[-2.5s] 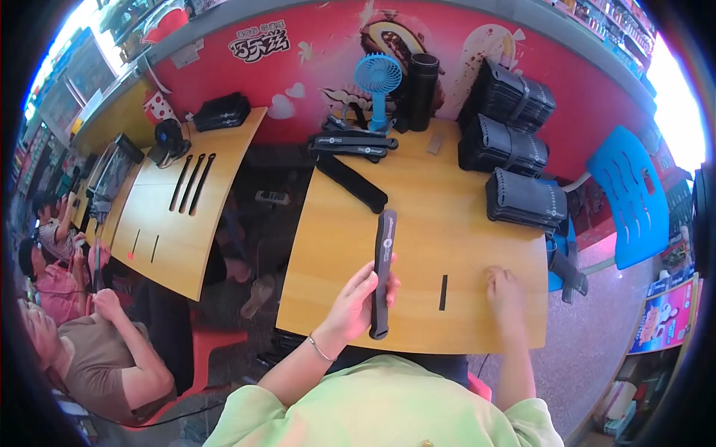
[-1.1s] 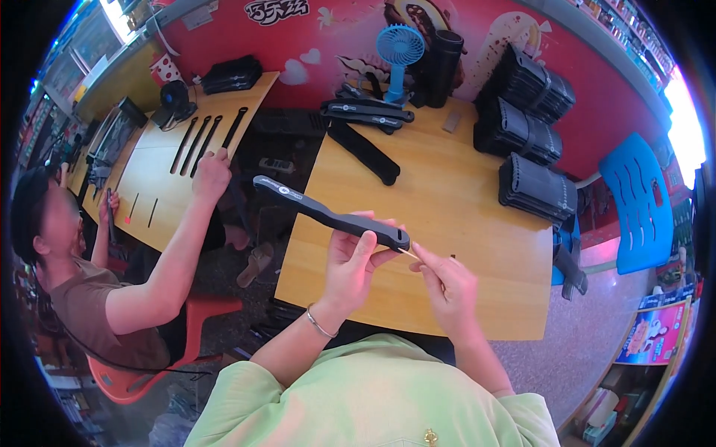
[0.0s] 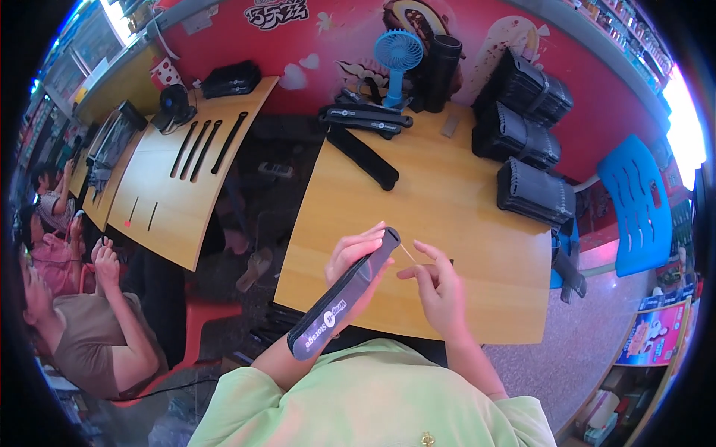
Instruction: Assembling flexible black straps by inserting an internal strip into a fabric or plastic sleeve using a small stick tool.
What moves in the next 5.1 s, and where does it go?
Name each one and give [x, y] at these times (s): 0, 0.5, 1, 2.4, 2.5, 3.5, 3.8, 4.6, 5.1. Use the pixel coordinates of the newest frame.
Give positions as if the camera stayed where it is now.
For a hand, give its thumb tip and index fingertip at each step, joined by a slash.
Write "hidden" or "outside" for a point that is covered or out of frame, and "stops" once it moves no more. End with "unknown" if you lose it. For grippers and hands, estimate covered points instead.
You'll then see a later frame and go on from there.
stack of gray logo straps: [348, 291] [338, 276] [335, 273] [393, 207] [392, 211] [414, 225] [420, 250] [330, 276] [362, 238]
thin wooden stick: [408, 255] [410, 256] [398, 257] [414, 225] [420, 219] [421, 283] [431, 259] [463, 248] [478, 243]
single gray logo strap: hidden hidden hidden [419, 243] [422, 242] [408, 257] [424, 271] [508, 155] [473, 208]
left hand: [393, 256]/[384, 238] [390, 259]/[382, 238] [387, 250]/[378, 232] [407, 272]/[410, 247] [408, 280]/[412, 257] [411, 267]/[416, 267] [407, 287]/[409, 294] [318, 312]/[324, 320] [352, 269]/[373, 278]
right hand: [420, 266]/[420, 243] [425, 263]/[433, 233] [402, 267]/[404, 239] [438, 244]/[430, 230] [445, 239]/[437, 225] [414, 281]/[415, 265] [436, 257]/[433, 253] [530, 179]/[529, 173] [484, 243]/[486, 235]

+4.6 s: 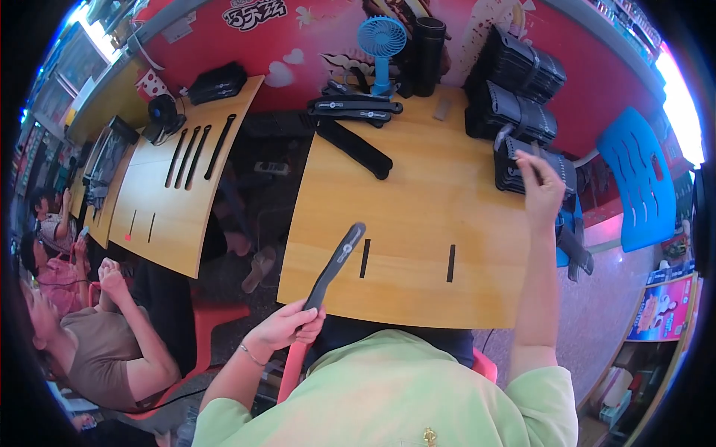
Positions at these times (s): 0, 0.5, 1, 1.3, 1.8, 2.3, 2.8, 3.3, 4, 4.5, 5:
stack of gray logo straps: [330, 272] [359, 230] [355, 230] [339, 227] [312, 234] [297, 217] [291, 228] [287, 235] [330, 298] [304, 277] [299, 266]
thin wooden stick: [464, 233] [479, 226] [482, 216] [463, 218] [424, 223] [374, 228] [368, 245] [370, 245] [370, 251] [367, 245] [370, 242]
single gray logo strap: [503, 134] [472, 190] [481, 190] stops
left hand: [321, 309]/[327, 317] [352, 262]/[373, 270] [359, 260]/[379, 260] [349, 260]/[368, 251] [330, 264]/[343, 247] [342, 232]/[337, 211] [353, 237]/[340, 214] [359, 239]/[340, 216] [363, 244]/[351, 233] [359, 238]/[340, 224] [360, 235]/[343, 220]
right hand: [528, 157]/[526, 151] [486, 226]/[487, 218] [481, 226]/[488, 209] [428, 196]/[436, 179] [383, 163]/[385, 138] [395, 236]/[380, 220] [395, 261]/[377, 233] [401, 262]/[381, 237] [384, 256]/[374, 238] [379, 256]/[369, 238] [382, 251]/[375, 224]

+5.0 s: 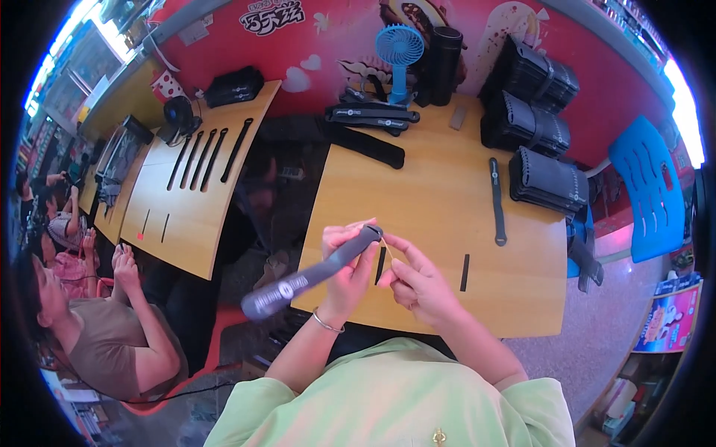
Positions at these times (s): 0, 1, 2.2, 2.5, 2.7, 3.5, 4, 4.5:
stack of gray logo straps: [318, 272] [319, 268] [350, 200] [344, 205] [340, 216] [329, 228] [334, 232] [398, 235]
thin wooden stick: [388, 249] [392, 248] [391, 237] [394, 237] [390, 237] [373, 240] [371, 240] [406, 215]
single gray logo strap: hidden hidden hidden hidden hidden [381, 249] [379, 250] [405, 246]
left hand: [379, 242]/[363, 227] [380, 241]/[366, 226] [392, 247]/[390, 223] [394, 247]/[370, 203] [393, 246]/[356, 205] [383, 258]/[363, 220] [382, 267]/[372, 230] [398, 268]/[400, 251]
right hand: [400, 258]/[393, 231] [400, 257]/[397, 228] [407, 249]/[397, 233] [409, 246]/[400, 234] [410, 244]/[402, 232] [404, 250]/[395, 237] [406, 244]/[393, 234] [440, 230]/[425, 212]

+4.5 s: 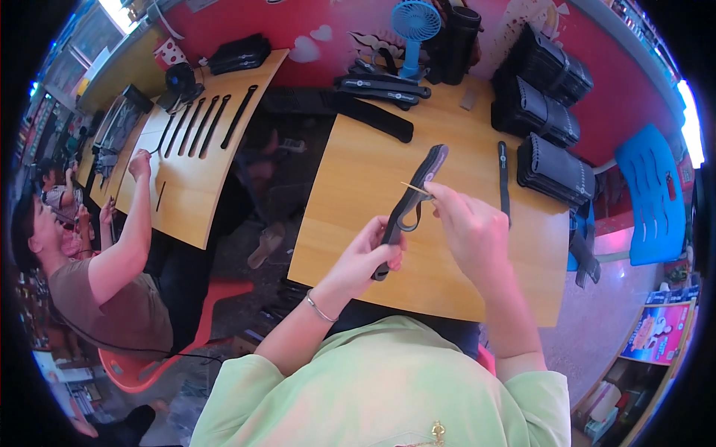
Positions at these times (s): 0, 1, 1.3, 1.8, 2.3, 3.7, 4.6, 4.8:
stack of gray logo straps: [404, 209] [381, 199] [394, 202] [385, 249] [327, 211] [349, 217] [327, 217] [327, 216]
thin wooden stick: [415, 188] [456, 224] [502, 212] [564, 194] hidden [491, 202] [406, 248] [406, 247]
single gray logo strap: [412, 221] [385, 216] [400, 225] [495, 222] [523, 164] [494, 178] stops
left hand: [402, 244]/[405, 226] [378, 212]/[391, 217] [390, 221]/[404, 225] [370, 263]/[376, 263] [321, 227]/[338, 229] [365, 243]/[370, 218] [388, 238]/[381, 208] [390, 239]/[381, 208]
right hand: [449, 207]/[436, 186] [446, 256]/[453, 225] [420, 257]/[426, 232] [537, 205]/[536, 198] [545, 169]/[547, 161] [490, 214]/[500, 196] [426, 257]/[418, 240] [426, 257]/[417, 239]

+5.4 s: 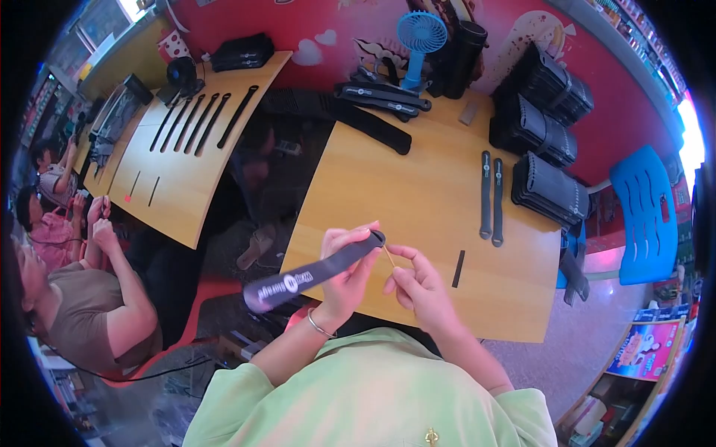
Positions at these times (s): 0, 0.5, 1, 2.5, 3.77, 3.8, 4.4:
stack of gray logo straps: [320, 270] [322, 216] [350, 191] [402, 220] [320, 222] [322, 221] [341, 223]
thin wooden stick: [389, 257] [393, 233] [391, 229] [403, 255] [458, 205] [457, 206] hidden
single gray logo strap: hidden hidden hidden [405, 254] [465, 177] [464, 176] [469, 184]
left hand: [382, 249]/[372, 230] [389, 241]/[378, 216] [397, 237]/[373, 215] [397, 255]/[403, 256] [308, 252]/[328, 254] [313, 252]/[334, 253] [359, 265]/[367, 238]
right hand: [399, 268]/[394, 244] [402, 248]/[402, 219] [401, 244]/[398, 228] [412, 261]/[415, 243] [467, 209]/[468, 198] [466, 212]/[468, 201] [461, 226]/[469, 208]

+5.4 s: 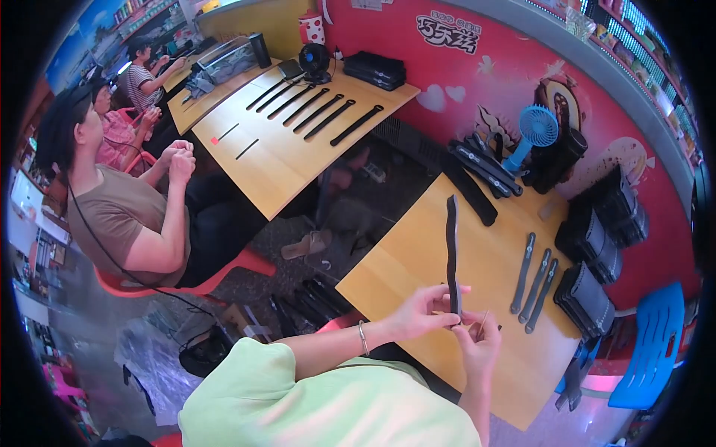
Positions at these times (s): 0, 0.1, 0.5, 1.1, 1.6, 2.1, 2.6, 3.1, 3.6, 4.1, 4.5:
stack of gray logo straps: [452, 259] [449, 259] [447, 261] [394, 235] [387, 245] [381, 256] [382, 251] [380, 263] [381, 282] [415, 229] [420, 230]
thin wooden stick: hidden [481, 318] [482, 314] [452, 297] [448, 295] [448, 296] [449, 296] [449, 294] [443, 295] [452, 278] hidden
left hand: [458, 317]/[471, 287] [457, 317]/[468, 288] [458, 315]/[468, 286] [443, 281]/[447, 250] [442, 282]/[444, 254] [444, 285]/[445, 259] [443, 283]/[443, 256] [443, 286]/[445, 261] [444, 286]/[445, 266] [449, 278]/[449, 245] [451, 289]/[448, 249]
right hand: [454, 325]/[466, 315] [453, 324]/[464, 314] [468, 318]/[468, 308] [465, 305]/[465, 301] [456, 307]/[461, 301] [457, 307]/[461, 302] [458, 307]/[461, 302] [461, 306]/[464, 300] [449, 302]/[440, 304] [456, 293]/[462, 283] [454, 300]/[458, 284]

